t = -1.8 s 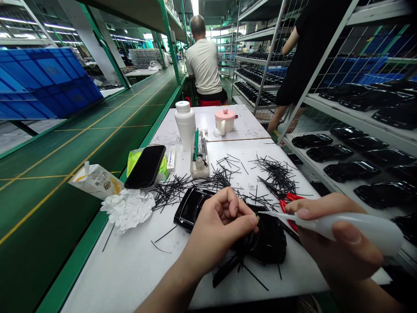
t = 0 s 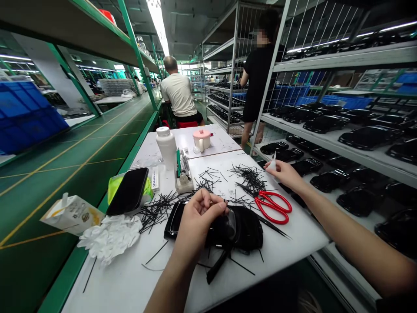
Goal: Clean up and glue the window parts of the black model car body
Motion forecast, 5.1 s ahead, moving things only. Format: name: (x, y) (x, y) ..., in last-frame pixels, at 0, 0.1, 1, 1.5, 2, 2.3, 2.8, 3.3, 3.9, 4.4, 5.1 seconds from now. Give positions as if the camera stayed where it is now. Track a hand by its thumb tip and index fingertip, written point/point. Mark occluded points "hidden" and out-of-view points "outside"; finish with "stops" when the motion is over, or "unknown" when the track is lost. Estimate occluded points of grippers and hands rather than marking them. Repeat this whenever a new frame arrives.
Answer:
translucent white glue bottle: (271, 166) (269, 168) (268, 175) stops
long black tweezers: (271, 225) (271, 225) (276, 194) (288, 206) (284, 207) (269, 234) (241, 263) (225, 255) (222, 250) (221, 251) (223, 247)
small black-edged window piece: (227, 208) (226, 208) (230, 203) (229, 201) (231, 201) (220, 234) (210, 254) (207, 250) stops
left hand: (228, 203)/(207, 209) (227, 203)/(208, 208) (230, 203)/(210, 210) (229, 203)/(208, 211) (232, 205)/(211, 212) (220, 232)/(198, 242) (209, 252)/(189, 268) (208, 249)/(191, 268) (207, 250)/(189, 271) (205, 253)/(190, 270) (203, 253)/(190, 270)
right hand: (264, 167)/(264, 166) (262, 169)/(263, 168) (274, 203)/(276, 201) (261, 205)/(265, 201) (261, 205)/(266, 202) (247, 233)/(252, 230) (236, 255)/(237, 257) (229, 250)/(230, 254) (229, 238)/(230, 246) (229, 240)/(228, 248) (231, 234)/(231, 249)

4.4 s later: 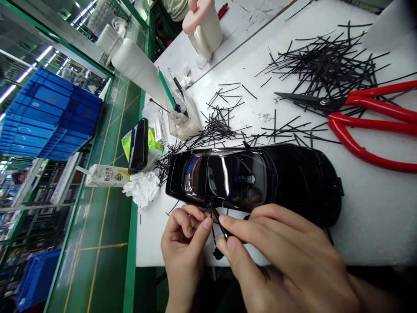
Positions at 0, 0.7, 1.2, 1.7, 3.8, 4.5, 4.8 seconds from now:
long black tweezers: (224, 231) (224, 231) (227, 232) (224, 229) hidden (223, 222) (224, 222)
small black-edged window piece: (211, 213) (211, 213) (211, 212) (211, 211) (206, 205) stops
left hand: (211, 218)/(191, 238) (208, 217)/(191, 239) (209, 217)/(191, 240) (207, 215)/(192, 237) (216, 218)/(194, 192) stops
right hand: (232, 228)/(229, 243) (231, 228)/(232, 250) (238, 233)/(229, 250) (231, 239)/(226, 244) unknown

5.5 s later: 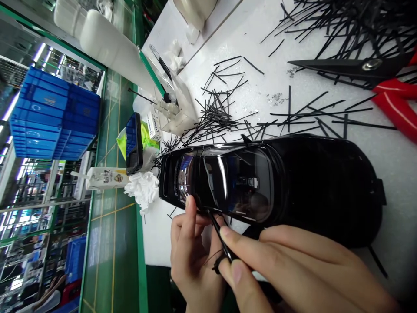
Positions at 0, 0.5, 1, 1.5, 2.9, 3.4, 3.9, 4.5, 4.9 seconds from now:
long black tweezers: (226, 248) (225, 250) (225, 251) (227, 252) hidden (223, 254) (224, 253) (223, 261) outside
small black-edged window piece: (202, 211) (201, 211) (201, 211) (202, 211) (201, 214) (201, 213) (202, 213) (205, 217) (208, 229)
left hand: (216, 218)/(186, 198) (218, 223)/(187, 200) (223, 222)/(185, 201) (222, 224)/(185, 201) (211, 230)/(186, 208) (211, 231)/(187, 207) (213, 234)/(187, 207) (216, 226)/(185, 207) (208, 234)/(182, 215)
right hand: (231, 253)/(230, 262) (230, 268)/(230, 274) (228, 260)/(227, 273) (235, 259)/(231, 277) unknown

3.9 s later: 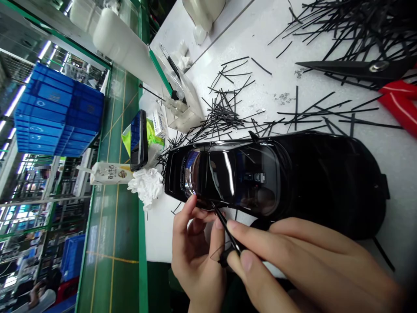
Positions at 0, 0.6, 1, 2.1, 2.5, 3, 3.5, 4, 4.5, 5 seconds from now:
long black tweezers: (234, 243) (234, 248) (274, 305) hidden hidden hidden hidden hidden hidden outside
small black-edged window piece: (209, 206) (211, 211) (214, 223) (209, 242) hidden hidden hidden hidden hidden hidden
left hand: (220, 226)/(195, 200) (222, 221)/(192, 200) (213, 228)/(189, 209) (213, 245)/(193, 217) (201, 229)/(191, 213) (213, 222)/(207, 235) (209, 224)/(211, 236) (215, 229)/(222, 233) (215, 225)/(215, 233) (211, 232)/(205, 227)
right hand: (237, 244)/(238, 275) (251, 268)/(234, 282) (256, 279)/(239, 306) (247, 274)/(250, 281) (255, 266)/(264, 279) (265, 257)/(271, 276) (260, 255)/(251, 288) unknown

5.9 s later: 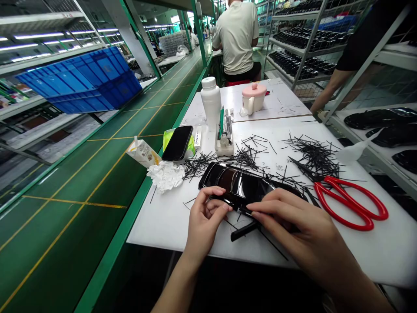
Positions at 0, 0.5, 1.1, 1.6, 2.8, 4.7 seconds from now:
left hand: (228, 204)/(220, 197) (229, 206)/(227, 196) (235, 201)/(228, 184) (234, 201)/(229, 184) (234, 205)/(246, 197) (229, 215)/(230, 211)
right hand: (259, 211)/(249, 212) (259, 222)/(249, 225) (271, 226)/(261, 227) (276, 224)/(265, 227) (266, 227)/(260, 234) unknown

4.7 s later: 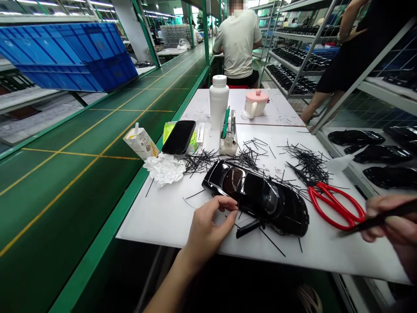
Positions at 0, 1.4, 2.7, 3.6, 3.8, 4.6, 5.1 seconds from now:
long black tweezers: hidden (286, 206) (318, 211) (340, 210) (340, 210) (332, 212) (334, 210)
left hand: (234, 212)/(236, 208) (232, 212)/(234, 208) (238, 205)/(240, 206) (233, 204)/(227, 207) (244, 204)/(226, 207) (229, 214)/(235, 212) (240, 216)/(242, 204)

